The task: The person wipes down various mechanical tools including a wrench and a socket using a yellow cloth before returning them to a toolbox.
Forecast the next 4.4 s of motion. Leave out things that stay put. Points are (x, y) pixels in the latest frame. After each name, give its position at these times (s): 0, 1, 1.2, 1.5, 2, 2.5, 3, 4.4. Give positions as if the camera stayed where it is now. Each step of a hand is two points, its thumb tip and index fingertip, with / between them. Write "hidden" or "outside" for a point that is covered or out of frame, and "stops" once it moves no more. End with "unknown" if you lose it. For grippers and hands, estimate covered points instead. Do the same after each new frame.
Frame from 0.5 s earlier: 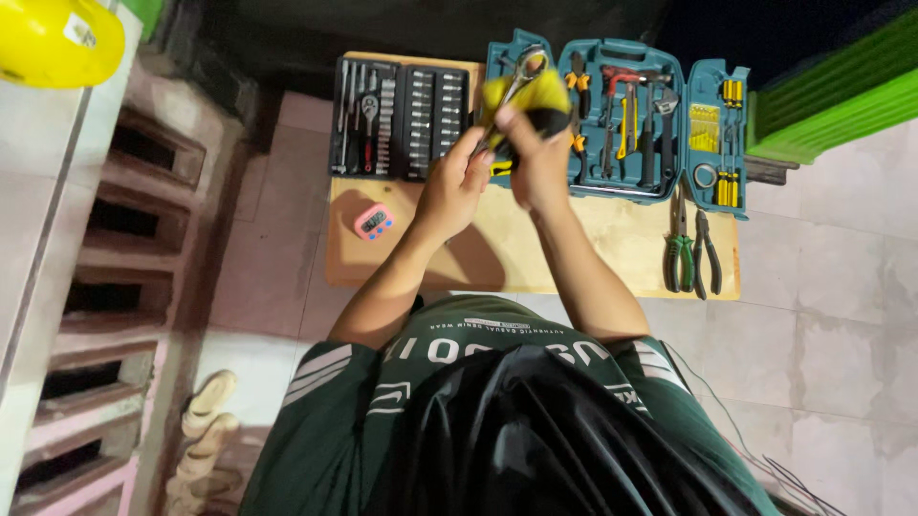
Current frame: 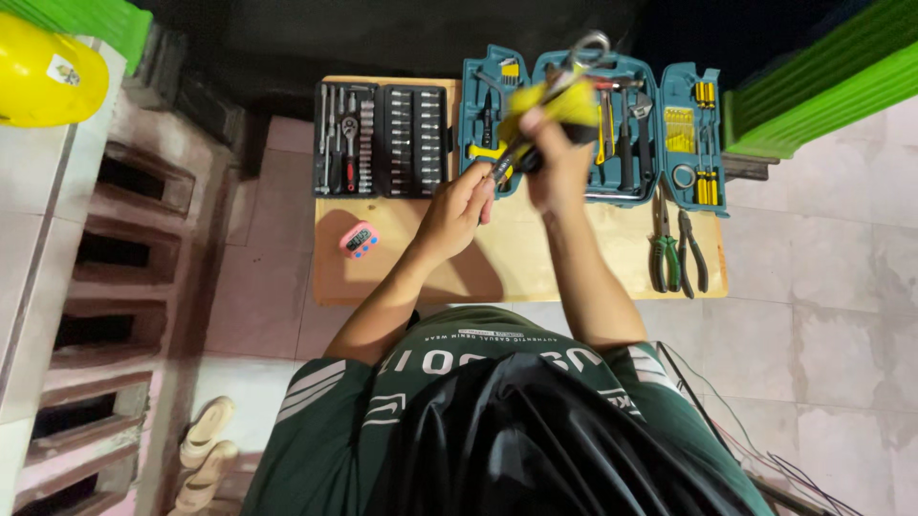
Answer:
large silver combination wrench: (528, 132) (576, 113) (526, 89) (493, 75) (407, 93) (403, 104) (484, 153) (533, 140)
yellow and black cloth: (554, 118) (590, 102) (514, 128) (493, 140) (454, 178) (456, 185) (524, 114) (599, 94)
left hand: (491, 180)/(499, 179) (500, 212)/(522, 216) (498, 203)/(500, 193) (491, 193)/(474, 153) (405, 98)/(412, 80) (398, 108)/(403, 95) (468, 170)/(475, 164) (474, 194)/(473, 179)
right hand: (530, 124)/(553, 84) (606, 79)/(584, 69) (513, 128)/(517, 102) (468, 144)/(488, 117) (434, 198)/(444, 162) (437, 197)/(452, 168) (501, 120)/(535, 79) (591, 69)/(604, 64)

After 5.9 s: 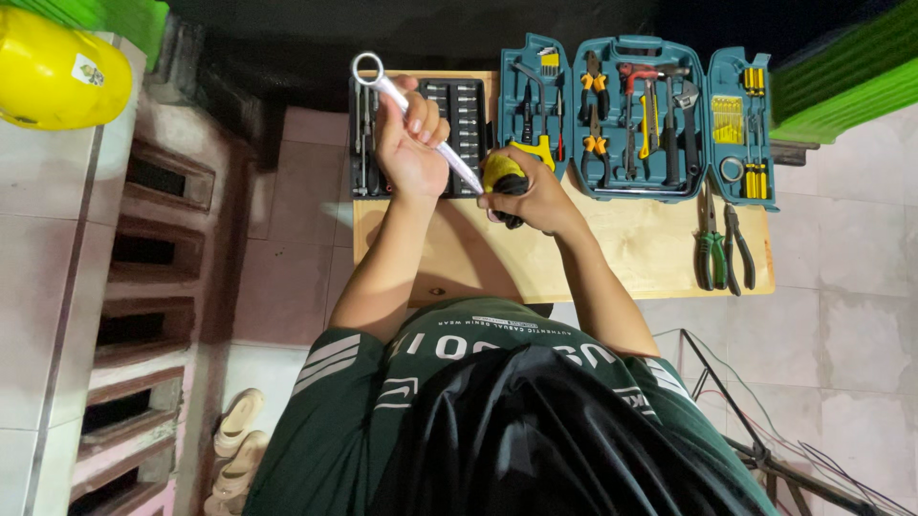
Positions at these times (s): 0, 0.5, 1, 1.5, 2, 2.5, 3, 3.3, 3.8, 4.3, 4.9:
large silver combination wrench: (433, 138) (409, 132) (455, 154) (512, 174) (514, 191) (519, 207) (514, 205) (507, 207) (507, 200) (493, 192) (493, 192)
yellow and black cloth: (505, 181) (518, 182) (539, 127) (597, 129) (611, 164) (586, 205) (577, 200) (584, 195) (591, 191) (692, 210) (675, 227)
left hand: (382, 95)/(410, 84) (339, 89)/(370, 77) (456, 116)/(475, 133) (503, 183)/(512, 176) (488, 210)/(497, 212) (493, 221)/(496, 210) (485, 219)/(491, 204) (482, 218)/(488, 203) (489, 212)/(496, 199) (579, 213)/(587, 196) (658, 238)/(651, 210)
right hand: (479, 211)/(480, 170) (488, 197)/(496, 162) (506, 127)/(556, 79) (562, 117)/(589, 107) (600, 156)/(614, 137) (572, 209)/(582, 188) (563, 203)/(580, 183) (578, 203)/(590, 178) (582, 197)/(596, 173) (678, 214)/(697, 199) (669, 232)/(685, 221)

